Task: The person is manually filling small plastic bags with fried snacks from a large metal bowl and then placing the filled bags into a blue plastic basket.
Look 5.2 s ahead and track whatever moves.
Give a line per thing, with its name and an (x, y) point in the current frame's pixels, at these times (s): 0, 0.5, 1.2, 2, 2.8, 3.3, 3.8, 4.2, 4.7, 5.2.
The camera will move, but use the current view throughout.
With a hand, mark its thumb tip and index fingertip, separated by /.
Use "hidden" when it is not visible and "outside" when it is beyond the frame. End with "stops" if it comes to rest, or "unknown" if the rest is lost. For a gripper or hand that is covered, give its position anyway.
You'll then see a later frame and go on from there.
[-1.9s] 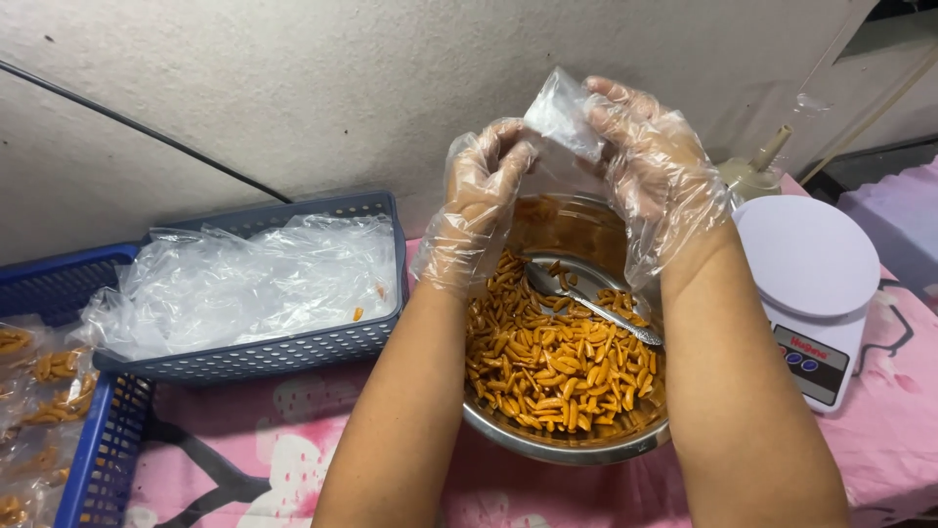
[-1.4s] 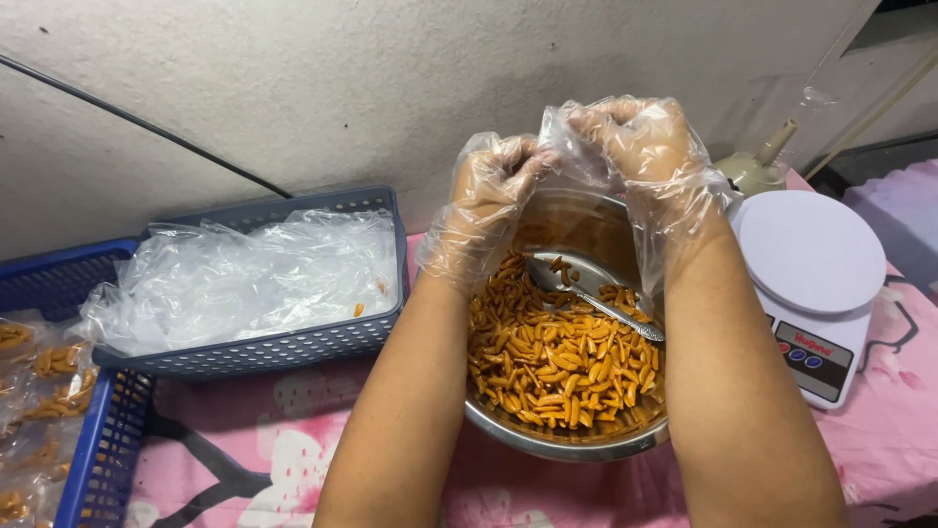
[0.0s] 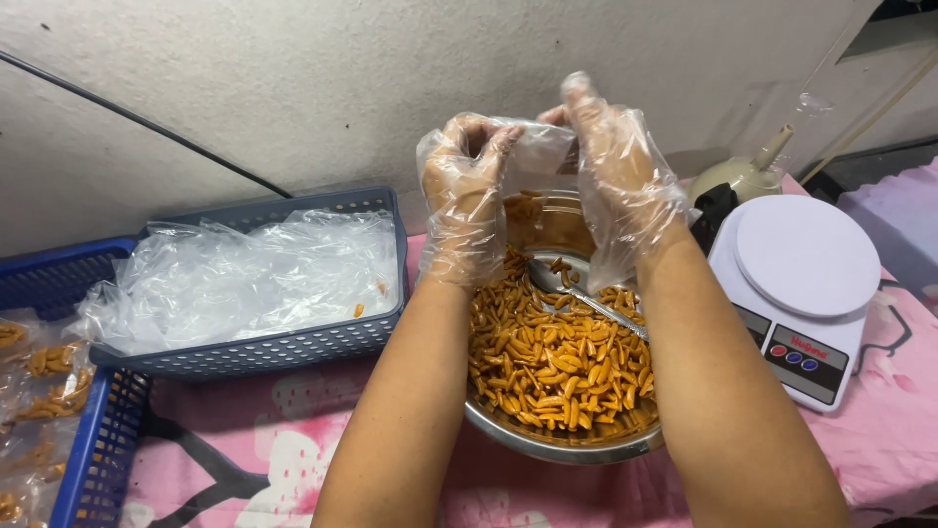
small clear plastic bag of fried snacks: (531, 173) (520, 160) (528, 161) (527, 164) (523, 170) (526, 176) (533, 177) (561, 162) (572, 169) (568, 175)
left hand: (515, 123)/(506, 139) (482, 110)/(481, 130) (480, 113)/(486, 128) (493, 122)/(502, 126) (513, 115)/(506, 124) (480, 115)/(478, 152) (487, 138)/(496, 156) (561, 155)/(559, 163) (567, 184)/(563, 179) (573, 179)/(573, 176)
right hand: (578, 73)/(542, 131) (548, 156)/(534, 112) (553, 126)/(550, 129) (545, 100)/(553, 134) (529, 111)/(544, 148) (584, 118)/(563, 127) (554, 103)/(568, 133) (595, 75)/(618, 138) (587, 109)/(601, 150) (579, 129)/(588, 152)

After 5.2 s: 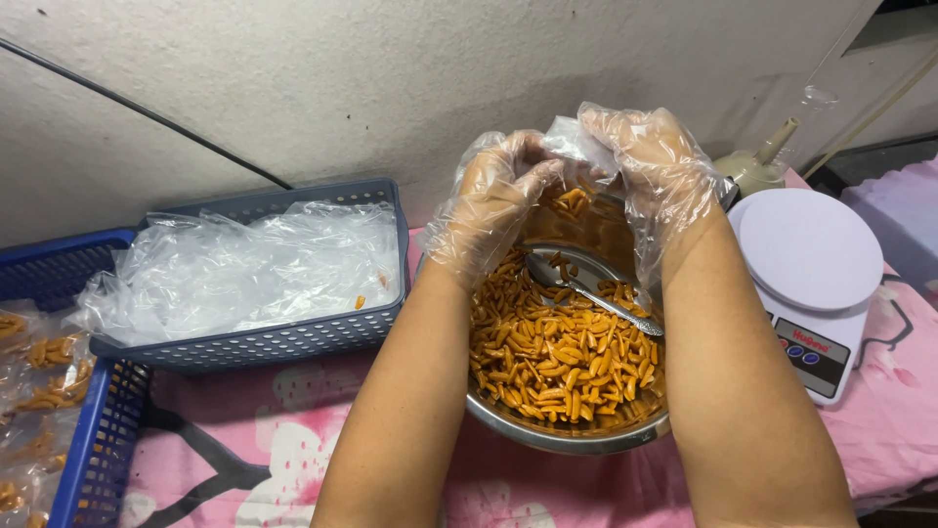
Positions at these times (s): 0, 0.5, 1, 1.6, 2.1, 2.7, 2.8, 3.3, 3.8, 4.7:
small clear plastic bag of fried snacks: (570, 167) (560, 170) (554, 178) (525, 158) (524, 164) (530, 170) (531, 169) (526, 175) (519, 183) (522, 186)
left hand: (576, 171)/(575, 168) (559, 151)/(557, 112) (562, 132)/(558, 124) (501, 122)/(496, 121) (506, 114)/(513, 146) (523, 116)/(511, 138) (537, 124)/(525, 142) (515, 139)/(502, 147) (508, 136)/(491, 158) (510, 146)/(494, 166)
right hand: (581, 121)/(590, 144) (570, 152)/(566, 149) (552, 170)/(556, 186) (534, 88)/(536, 116) (545, 125)/(534, 120) (544, 100)/(537, 121) (543, 99)/(535, 120) (540, 131)/(537, 154) (536, 198)/(541, 209) (527, 205)/(539, 215)

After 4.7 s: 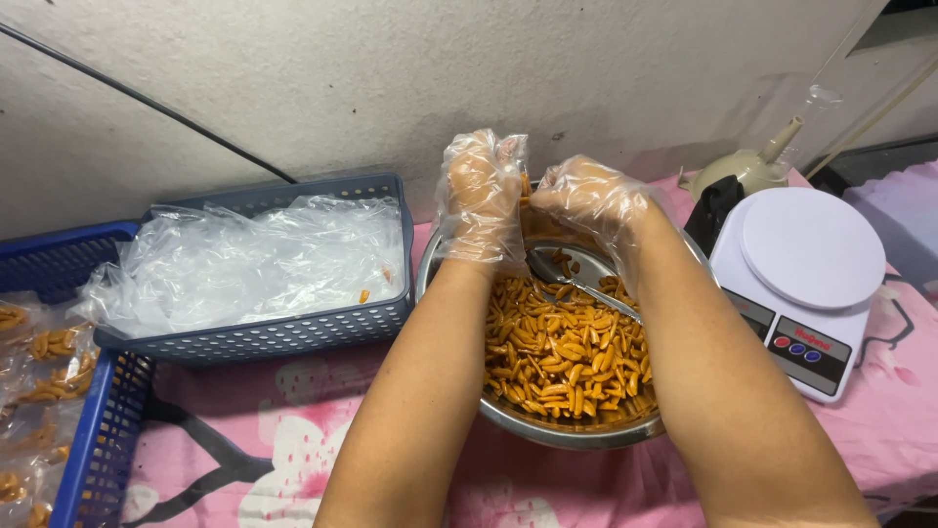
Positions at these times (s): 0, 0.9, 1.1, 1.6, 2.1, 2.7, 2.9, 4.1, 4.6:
small clear plastic bag of fried snacks: (525, 185) (534, 203) (538, 205) (546, 213) (548, 218) (543, 208) (545, 203) (551, 196) (550, 197)
left hand: (513, 145)/(498, 164) (525, 142)/(508, 160) (528, 137)/(513, 157) (538, 159)/(525, 171) (547, 206)/(530, 181) (543, 164)/(527, 172) (543, 155)/(524, 168) (543, 167)/(532, 162) (539, 177)/(532, 161)
right hand: (529, 204)/(542, 215) (547, 214)/(553, 227) (558, 218)/(560, 230) (562, 222)/(547, 236) (541, 236)/(550, 239) (556, 230)/(553, 226) (559, 210)/(545, 190) (518, 195)/(533, 164) (527, 188)/(539, 161)

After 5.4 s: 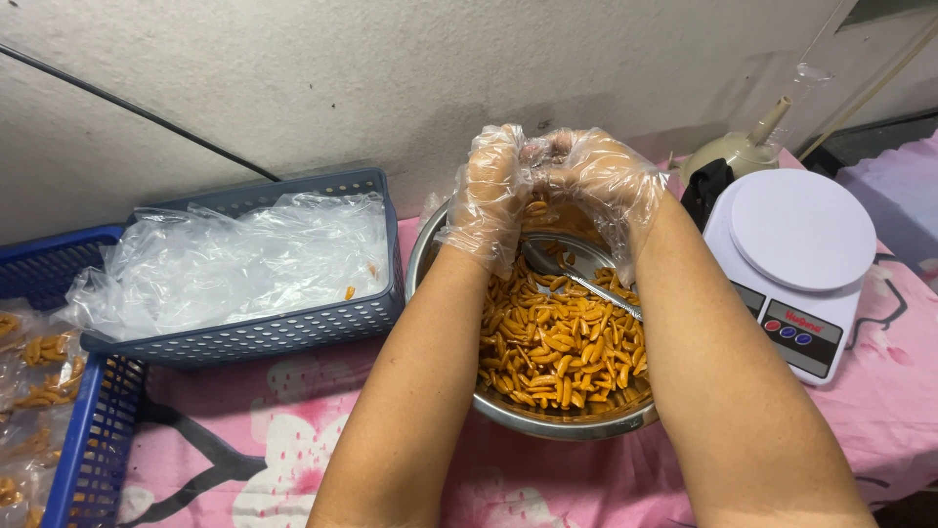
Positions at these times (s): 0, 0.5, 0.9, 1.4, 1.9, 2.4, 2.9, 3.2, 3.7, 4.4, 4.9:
small clear plastic bag of fried snacks: (536, 186) (536, 186) (536, 186) (536, 186) (534, 174) (529, 164) (528, 161) (530, 160) (527, 161) (529, 157) (519, 152)
left hand: (535, 155)/(519, 149) (536, 149)/(515, 143) (536, 148)/(515, 146) (538, 149)/(515, 150) (526, 136)/(518, 150) (520, 128)/(516, 142) (521, 130)/(516, 144) (523, 128)/(517, 141) (525, 125)/(519, 139) (499, 115)/(496, 152) (507, 121)/(503, 152)
right hand: (498, 190)/(514, 167) (497, 187)/(512, 165) (497, 189)/(510, 170) (504, 179)/(517, 161) (522, 100)/(539, 134) (535, 134)/(539, 121) (535, 147)/(532, 103) (535, 137)/(529, 108) (530, 108)/(532, 136) (565, 80)/(538, 114) (530, 142)/(537, 97)

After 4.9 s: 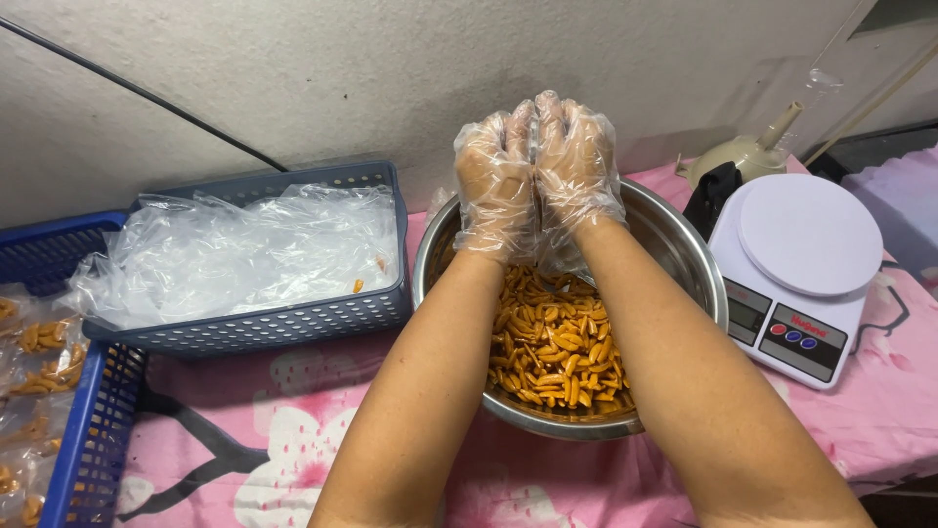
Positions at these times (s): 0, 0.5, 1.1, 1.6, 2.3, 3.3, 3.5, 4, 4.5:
small clear plastic bag of fried snacks: (533, 150) (533, 149) (534, 150) (535, 150) (543, 167) (544, 141) (551, 127) (553, 134) (546, 134)
left hand: (524, 117)/(518, 148) (529, 128)/(515, 148) (528, 138)/(518, 147) (525, 139)/(518, 148) (528, 111)/(507, 164) (515, 109)/(531, 130) (581, 148)/(558, 138) (544, 129)/(546, 136) (523, 120)/(526, 134)
right hand: (543, 140)/(552, 94) (541, 100)/(546, 116) (541, 101)/(544, 118) (540, 99)/(539, 117) (545, 96)/(580, 140) (549, 114)/(563, 122) (575, 102)/(580, 111) (555, 122)/(568, 115) (552, 121)/(564, 126)

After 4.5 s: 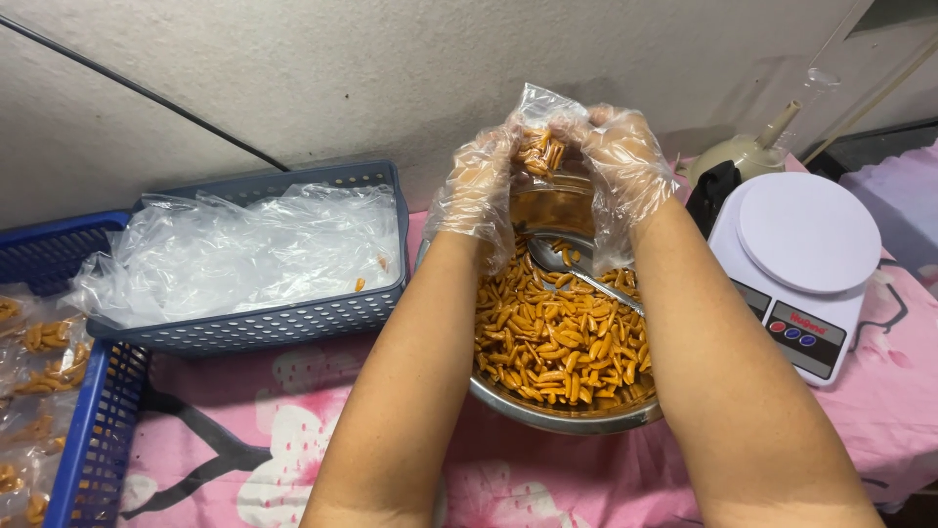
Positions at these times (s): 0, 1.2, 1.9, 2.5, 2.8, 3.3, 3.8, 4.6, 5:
small clear plastic bag of fried snacks: (544, 135) (518, 143) (527, 160) (526, 144) (527, 138) (543, 135) (555, 128) (562, 142) (570, 142)
left hand: (521, 120)/(524, 134) (496, 108)/(491, 108) (505, 109)/(510, 152) (528, 124)/(514, 137) (514, 123)/(504, 131) (524, 130)/(516, 134) (567, 142)/(550, 135) (590, 173)/(577, 156) (576, 155)/(572, 155)
right hand: (549, 122)/(561, 127) (533, 114)/(542, 128) (547, 98)/(547, 124) (517, 147)/(527, 142) (510, 175)/(518, 126) (511, 174)/(522, 132) (539, 115)/(543, 124) (554, 113)/(563, 122) (569, 104)/(571, 122)

